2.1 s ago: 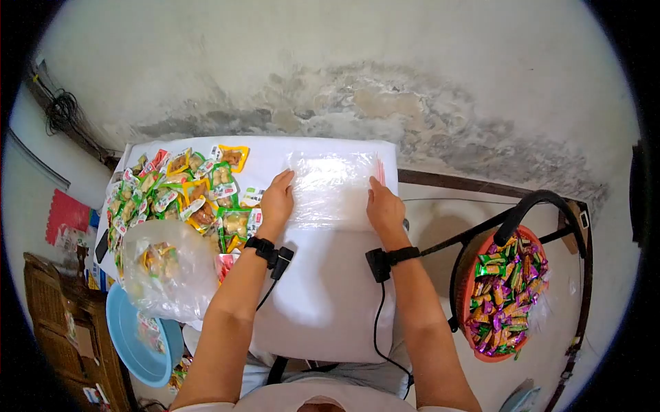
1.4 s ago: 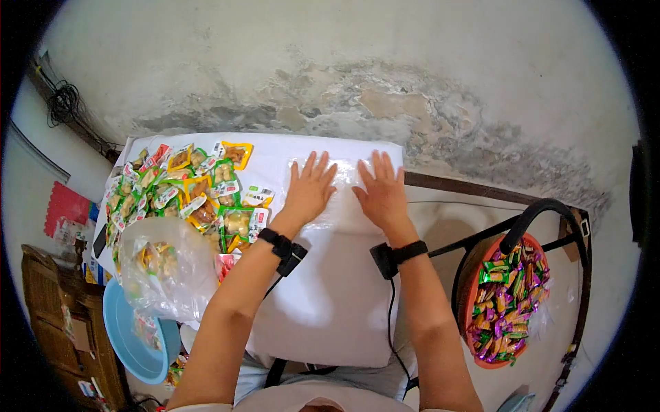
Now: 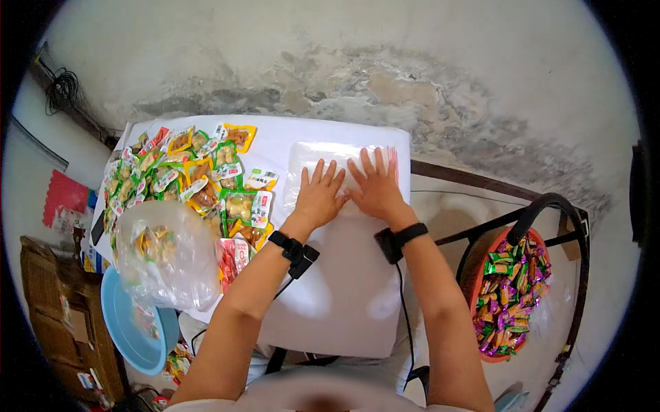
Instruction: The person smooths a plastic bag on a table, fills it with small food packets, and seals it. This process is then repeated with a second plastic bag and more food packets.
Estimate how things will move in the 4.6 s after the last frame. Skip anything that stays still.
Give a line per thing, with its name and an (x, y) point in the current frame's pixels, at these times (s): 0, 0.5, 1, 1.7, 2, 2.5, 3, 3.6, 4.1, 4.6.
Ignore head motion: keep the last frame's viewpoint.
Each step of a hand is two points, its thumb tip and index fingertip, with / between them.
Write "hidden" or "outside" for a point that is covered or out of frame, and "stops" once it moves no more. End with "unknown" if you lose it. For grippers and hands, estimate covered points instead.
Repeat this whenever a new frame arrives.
large crumpled clear plastic bag: (165, 254) (165, 254) (165, 254) (167, 256) (179, 241) (185, 244) (173, 249) (158, 243) (163, 264) (163, 264)
clear zip bag with red seal: hidden hidden hidden hidden hidden hidden (169, 249) (101, 259) (223, 296) (317, 335)
left hand: (345, 196)/(341, 168) (337, 202)/(329, 170) (335, 214)/(319, 185) (190, 269)/(159, 248) (203, 241)/(186, 221) (150, 225)/(150, 222) (143, 252)/(145, 249) (75, 282)/(76, 274) (211, 331)/(211, 323) (280, 303)/(264, 276)
right hand: (346, 190)/(353, 159) (341, 210)/(348, 178) (340, 208)/(348, 176) (204, 290)/(210, 240) (220, 265)/(218, 228) (223, 257)/(226, 220) (190, 252)/(197, 217) (201, 246)/(198, 216) (295, 308)/(290, 279) (346, 316)/(335, 304)

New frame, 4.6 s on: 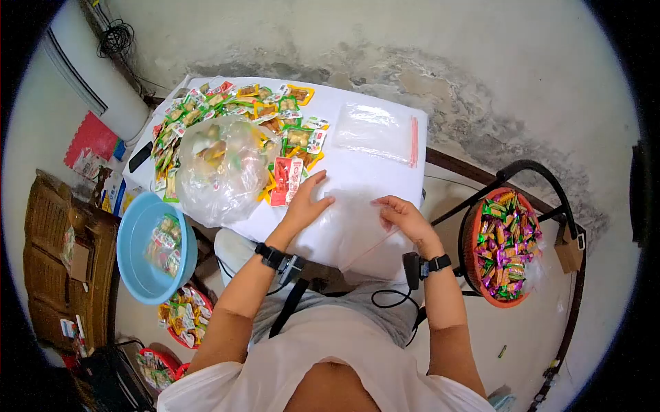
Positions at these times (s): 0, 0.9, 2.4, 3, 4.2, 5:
left hand: (331, 195)/(322, 171) (311, 175)/(312, 179) (354, 209)/(358, 191) (361, 200)/(365, 180) (326, 231)/(326, 204) (343, 197)/(336, 172)
right hand: (381, 209)/(372, 200) (403, 204)/(402, 208) (403, 216)/(409, 213) (373, 205)/(377, 183) (366, 239)/(373, 213) (364, 206)/(372, 181)

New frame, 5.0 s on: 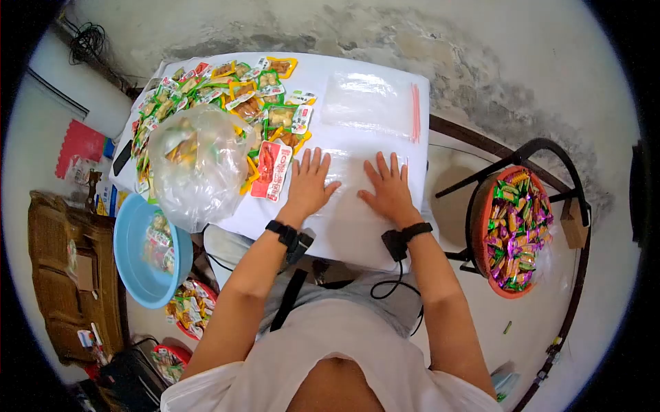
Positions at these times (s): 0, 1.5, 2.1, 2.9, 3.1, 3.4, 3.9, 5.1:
clear zip bag with red seal: (351, 202) (384, 184) (383, 96) (371, 102) stops
left hand: (336, 181)/(326, 153) (363, 175)/(390, 162) (337, 72)/(343, 51) (335, 86)/(337, 72) (372, 97)/(375, 78) (375, 105)/(377, 85) (370, 100)/(367, 82) (360, 119)/(354, 95)
right hand: (360, 191)/(369, 161) (399, 166)/(421, 147) (427, 100)/(426, 99) (411, 90)/(415, 82) (409, 88)/(414, 81) (406, 91)/(409, 82) (379, 108)/(387, 87) (372, 127)/(379, 101)

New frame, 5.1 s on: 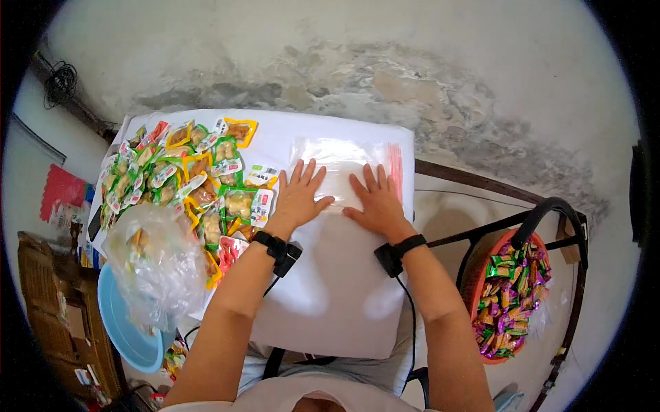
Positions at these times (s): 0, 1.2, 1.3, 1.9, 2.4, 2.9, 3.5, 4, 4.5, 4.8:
large crumpled clear plastic bag: (156, 265) (152, 272) (162, 270) (165, 273) (169, 266) (172, 274) stops
clear zip bag with red seal: hidden hidden hidden hidden (147, 326) (260, 352) (313, 330) (319, 300) stops
left hand: (331, 198)/(323, 167) (171, 315)/(143, 301) (170, 316)/(142, 306) (188, 307)/(157, 290) (207, 307)/(179, 288) (245, 363)/(220, 322) (257, 304)/(262, 301) (277, 288)/(272, 278) (265, 301)/(258, 287) (267, 288)/(259, 274)
right hand: (346, 209)/(353, 174) (160, 277)/(152, 270) (181, 278)/(175, 267) (177, 272)/(163, 259) (159, 320)/(148, 322) (261, 325)/(253, 326) (364, 292)/(351, 289) (366, 279)/(360, 265) (373, 276)/(377, 260) (374, 279)/(379, 262)

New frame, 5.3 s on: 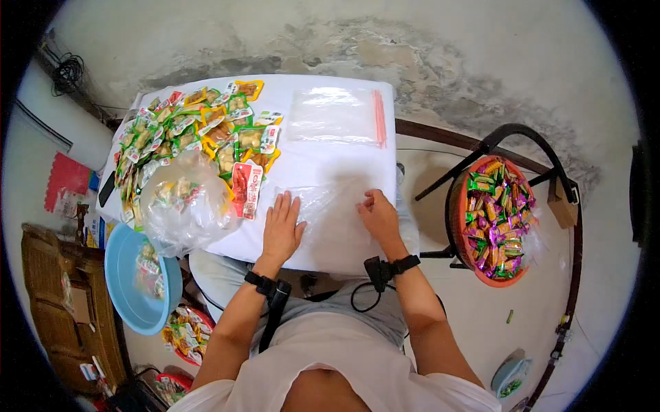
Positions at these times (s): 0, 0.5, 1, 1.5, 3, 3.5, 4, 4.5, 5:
left hand: (302, 222)/(296, 197) (304, 223)/(297, 196) (305, 223)/(297, 196) (305, 223)/(298, 196) (279, 182)/(276, 181) (278, 170)/(274, 162) (311, 210)/(308, 187) (312, 212)/(309, 189) (330, 211)/(330, 182)
right hand: (360, 203)/(369, 191) (353, 199)/(361, 194) (355, 208)/(370, 196) (351, 205)/(353, 203) (369, 180)/(364, 182) (371, 181)/(368, 180) (370, 204)/(368, 198) (369, 228)/(370, 215) (379, 196)/(378, 198)

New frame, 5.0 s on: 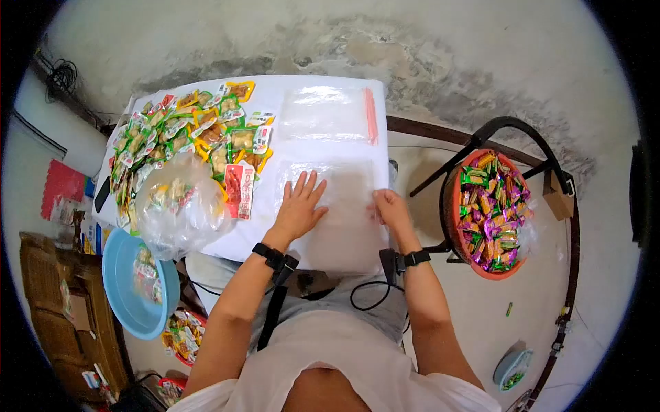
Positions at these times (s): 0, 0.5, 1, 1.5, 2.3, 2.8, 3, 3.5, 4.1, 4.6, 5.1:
left hand: (324, 209)/(323, 180) (326, 211)/(324, 182) (326, 194)/(325, 169) (295, 172)/(290, 157) (280, 166)/(279, 162) (279, 164)/(277, 166) (284, 176)/(274, 172) (284, 209)/(274, 199) (278, 206)/(270, 197) (278, 213)/(281, 206) (277, 221)/(278, 213)
right hand: (372, 192)/(371, 195) (368, 175)/(367, 157) (367, 176)/(366, 159) (364, 176)/(368, 155) (363, 159)/(366, 161) (372, 154)/(371, 158) (373, 151)/(370, 152) (370, 184)/(374, 171) (382, 177)/(373, 172) (365, 196)/(367, 194) (374, 222)/(380, 208)

